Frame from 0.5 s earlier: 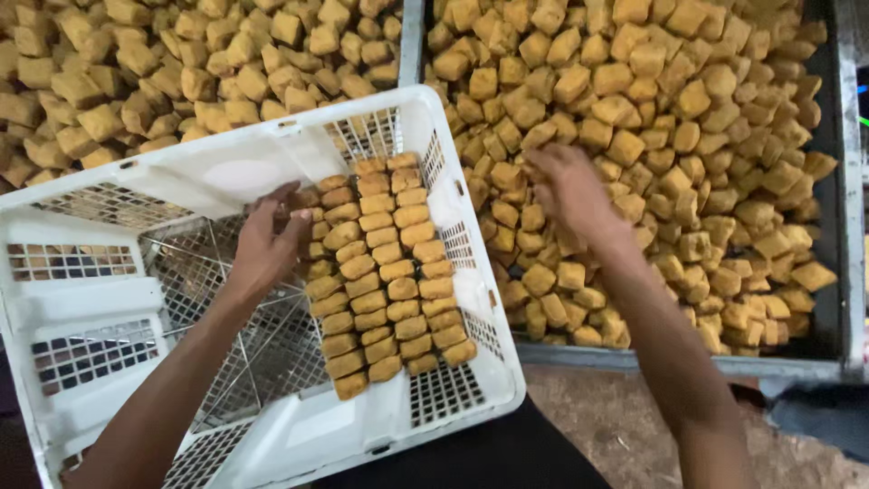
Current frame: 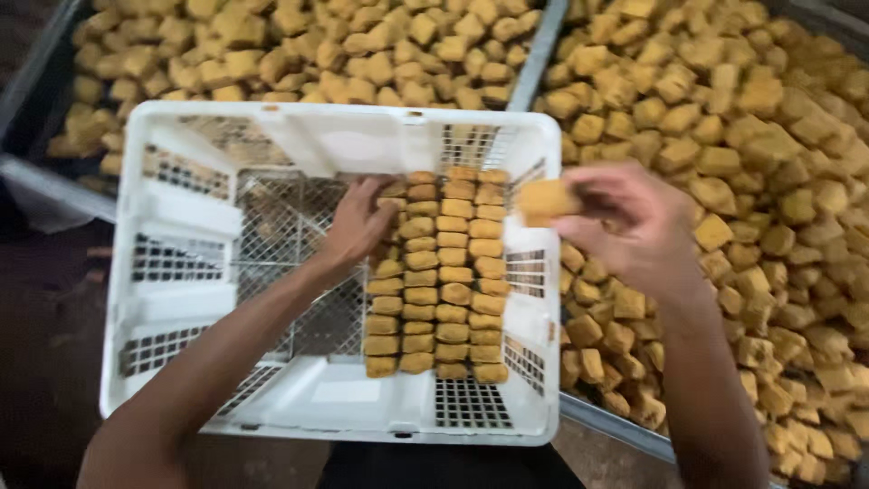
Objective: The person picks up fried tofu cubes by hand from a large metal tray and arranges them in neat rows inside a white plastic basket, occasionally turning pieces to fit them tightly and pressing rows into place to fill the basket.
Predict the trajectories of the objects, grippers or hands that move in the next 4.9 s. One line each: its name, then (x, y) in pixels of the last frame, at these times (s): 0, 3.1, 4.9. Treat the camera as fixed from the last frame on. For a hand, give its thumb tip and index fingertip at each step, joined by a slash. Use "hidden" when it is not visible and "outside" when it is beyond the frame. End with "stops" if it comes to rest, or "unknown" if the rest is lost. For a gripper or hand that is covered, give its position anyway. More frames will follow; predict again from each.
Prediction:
fried tofu cube: (546, 201) (404, 182) (404, 182)
stack of fried tofu cubes: hidden (760, 354) outside
left hand: (392, 202)/(390, 178) (349, 187)/(332, 177) unknown
right hand: (564, 218)/(567, 183) (762, 365)/(745, 344) (855, 267)/(862, 246)

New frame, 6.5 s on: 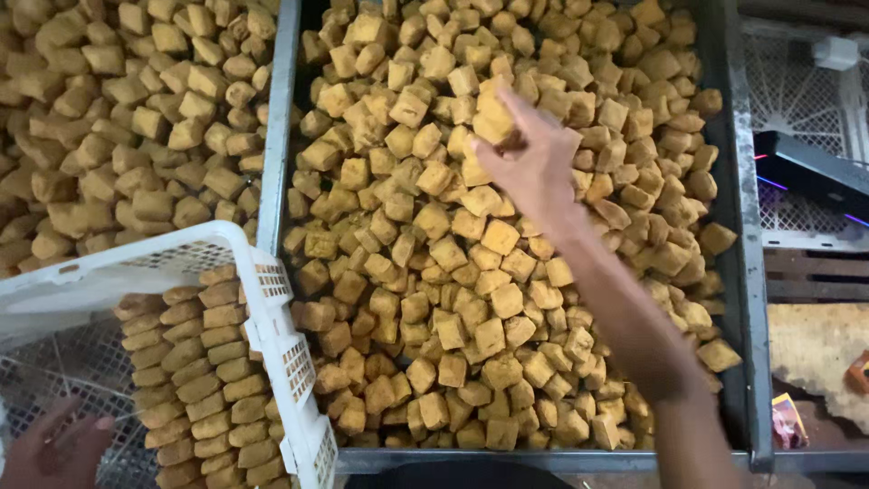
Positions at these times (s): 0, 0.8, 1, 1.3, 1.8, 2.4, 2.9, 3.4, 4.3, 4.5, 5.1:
stack of fried tofu cubes: (493, 118) (457, 177) (479, 162) (435, 186) (399, 155) (51, 456) (116, 461) outside (138, 470) stops
stack of fried tofu cubes: hidden hidden hidden hidden hidden hidden hidden hidden (462, 235) (464, 233) (435, 242)
left hand: (110, 415)/(66, 402) (173, 433)/(125, 394) (229, 451)/(198, 395) (232, 473)/(199, 418) outside outside (118, 463)/(120, 466) (122, 457)/(130, 430) (134, 446)/(101, 412) (140, 456)/(114, 418) (149, 456)/(115, 418)
right hand: (475, 142)/(488, 83) (461, 213)/(460, 140) (448, 201)/(486, 116) (404, 208)/(415, 162) (364, 214)/(423, 101) (59, 478)/(43, 437) (103, 418)/(116, 405) (89, 485)/(93, 467) (462, 246)/(449, 230) (469, 246)/(447, 231) (430, 273)/(425, 240)

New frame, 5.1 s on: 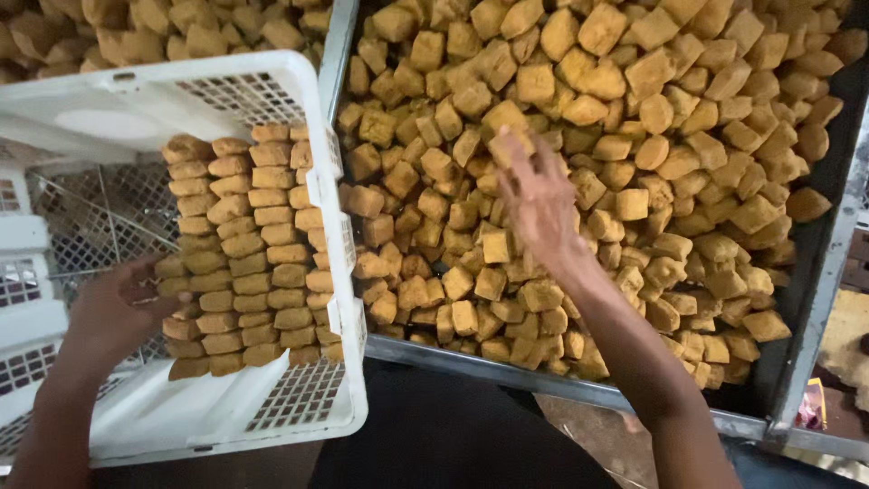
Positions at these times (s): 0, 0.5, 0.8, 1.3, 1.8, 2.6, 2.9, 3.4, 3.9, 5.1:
stack of fried tofu cubes: (181, 316) (177, 315) (175, 315) (177, 282) (170, 310) (177, 306) (177, 301) (182, 295) (182, 287) (173, 291)
stack of fried tofu cubes: (508, 136) (461, 229) (478, 214) (452, 172) (481, 158) (437, 184) (432, 176) (409, 171) (422, 171) (40, 189)
left hand: (188, 299)/(157, 259) (188, 295)/(154, 254) (191, 287)/(156, 251) (186, 253)/(161, 218) (183, 279)/(153, 243) (174, 278)/(165, 248) (182, 285)/(161, 236) (188, 288)/(168, 243) (178, 260)/(173, 233) (176, 250)/(175, 236)
right hand: (493, 172)/(499, 130) (474, 253)/(437, 231) (477, 247)/(454, 210) (462, 204)/(442, 150) (456, 210)/(498, 113) (416, 212)/(452, 156) (421, 213)/(456, 132) (384, 217)/(433, 145) (389, 201)/(450, 151) (90, 227)/(32, 99)

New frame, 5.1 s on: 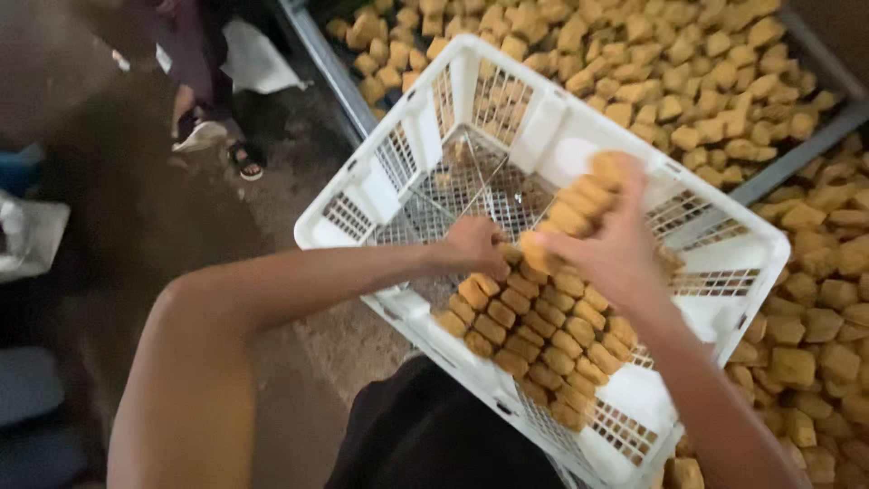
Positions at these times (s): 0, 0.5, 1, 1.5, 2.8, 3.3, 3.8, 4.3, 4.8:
stack of fried tofu cubes: (576, 211) (518, 198) (533, 214) (535, 220) (538, 228) stops
stack of fried tofu cubes: hidden hidden hidden hidden hidden hidden hidden (689, 408) (656, 461)
left hand: (511, 270)/(506, 256) (517, 237)/(485, 241) (536, 230)/(527, 204) (572, 192)/(546, 203) (504, 208)/(492, 188) (507, 248)/(493, 215) (501, 248)/(492, 219) (501, 243)/(488, 214) (478, 234)/(471, 206)
right hand: (559, 245)/(633, 172) (504, 199)/(542, 184) (560, 193)/(557, 195) (604, 180)/(611, 162) (764, 433)/(774, 433) (707, 414)/(737, 400) (683, 454)/(691, 418) (659, 423)/(682, 389) outside/(646, 455)

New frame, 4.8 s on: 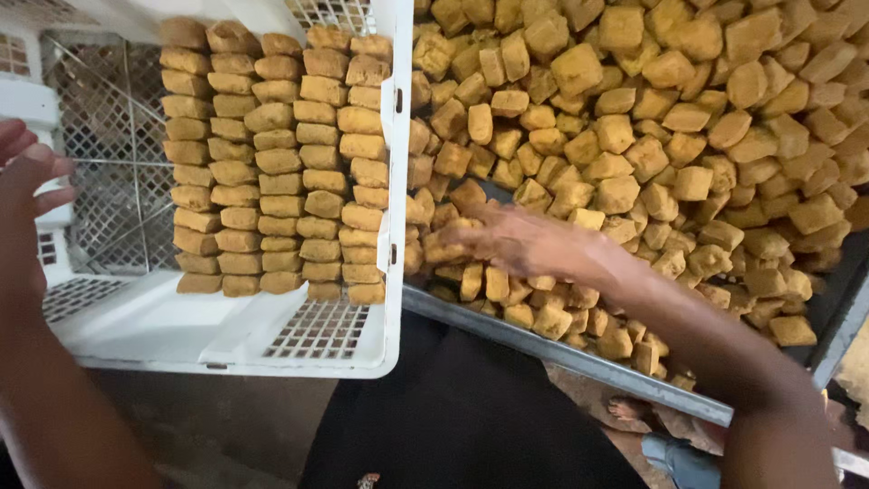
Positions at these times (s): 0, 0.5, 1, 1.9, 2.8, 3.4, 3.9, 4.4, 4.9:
stack of fried tofu cubes: (448, 244) (534, 261) (470, 271) (405, 112) (132, 201) (149, 218) (139, 239) stops
stack of fried tofu cubes: hidden hidden hidden hidden hidden hidden (471, 273) (497, 232) (441, 243)
left hand: (45, 165)/(21, 136) (49, 156)/(35, 135) (52, 165)/(32, 135) (28, 176)/outside (162, 214)/(148, 221) (147, 199)/(166, 155) (150, 221)/(127, 171) (150, 217)/(105, 168) (124, 214)/(75, 163)
right hand: (489, 249)/(434, 246) (515, 285)/(517, 226) (466, 303)/(453, 258) (408, 194)/(406, 53) (123, 147)/(156, 153) (115, 87)/(98, 31) (460, 280)/(465, 258) (477, 246)/(503, 213) (428, 266)/(444, 237)

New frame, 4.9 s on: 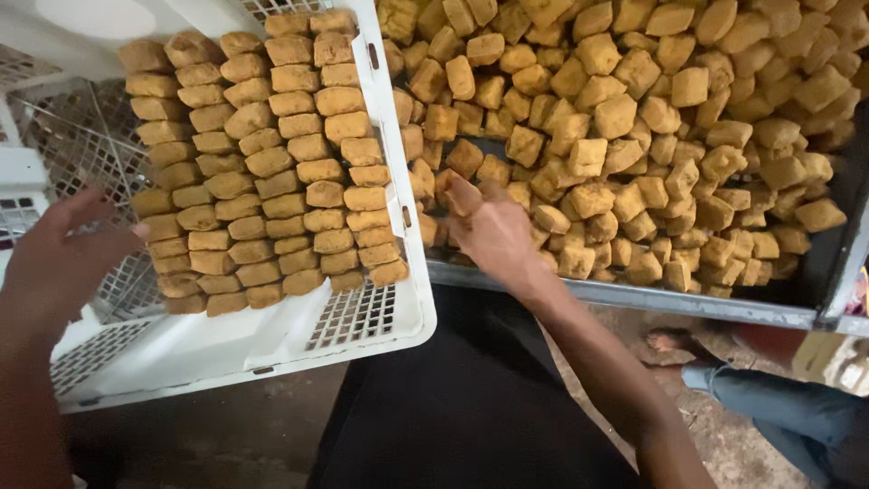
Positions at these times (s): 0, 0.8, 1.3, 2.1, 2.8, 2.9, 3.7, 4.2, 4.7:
stack of fried tofu cubes: (459, 194) (466, 136) (510, 144) (559, 133) (663, 151) (662, 150) (38, 81) (120, 113) (139, 140)
left hand: (146, 235)/(85, 198) (146, 230)/(95, 194) (145, 222)/(92, 195) (136, 242)/(75, 214) (137, 243)/(84, 207) (135, 242)/(78, 211) (111, 152)/(34, 97) (134, 128)/(134, 127) (113, 93)/(102, 92)
right hand: (452, 220)/(461, 188) (463, 171)/(453, 102) (501, 170)/(505, 104) (524, 162)/(578, 85) (600, 174)/(736, 111) (596, 178)/(731, 103) (66, 114)/(15, 14) (72, 66)/(93, 40) (386, 18)/outside

